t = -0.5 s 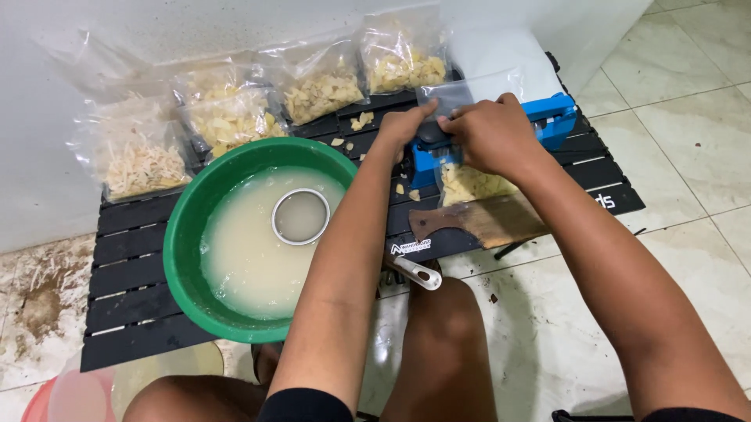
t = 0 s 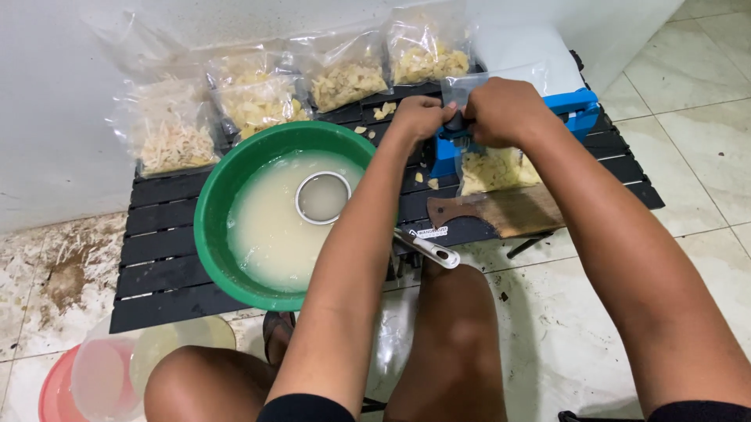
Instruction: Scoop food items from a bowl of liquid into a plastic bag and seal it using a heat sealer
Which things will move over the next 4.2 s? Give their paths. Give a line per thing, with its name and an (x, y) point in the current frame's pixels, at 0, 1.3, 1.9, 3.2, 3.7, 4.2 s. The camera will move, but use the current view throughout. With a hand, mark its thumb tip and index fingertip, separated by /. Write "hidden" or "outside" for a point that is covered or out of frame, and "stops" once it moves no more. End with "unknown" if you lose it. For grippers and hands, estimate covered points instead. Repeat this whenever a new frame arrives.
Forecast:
blue heat sealer: (516, 120) (504, 118) (502, 118) (495, 119) (492, 117) (489, 117)
left hand: (454, 103)/(441, 106) (455, 103)/(448, 103) (450, 108)/(439, 106) (442, 112)/(437, 110) (448, 115)/(434, 67) (444, 121)/(441, 69)
right hand: (474, 132)/(485, 125) (465, 124)/(484, 100) (459, 124)/(487, 92) (455, 123)/(490, 93) unknown

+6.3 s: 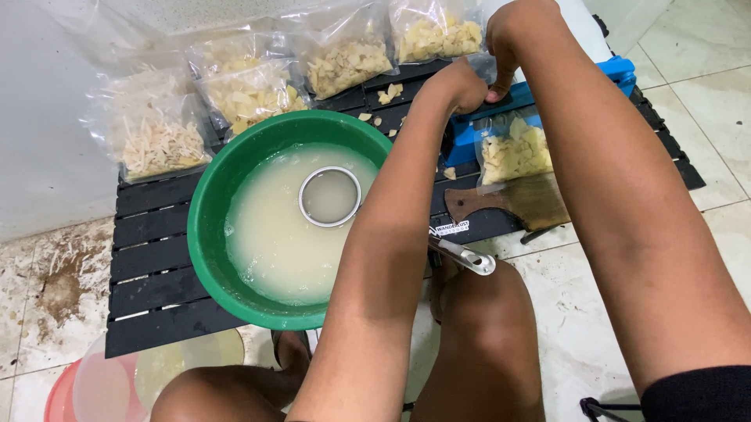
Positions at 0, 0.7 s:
left hand: (467, 94)/(464, 66) (465, 93)/(435, 63)
right hand: (481, 85)/(507, 35) (474, 109)/(500, 86)

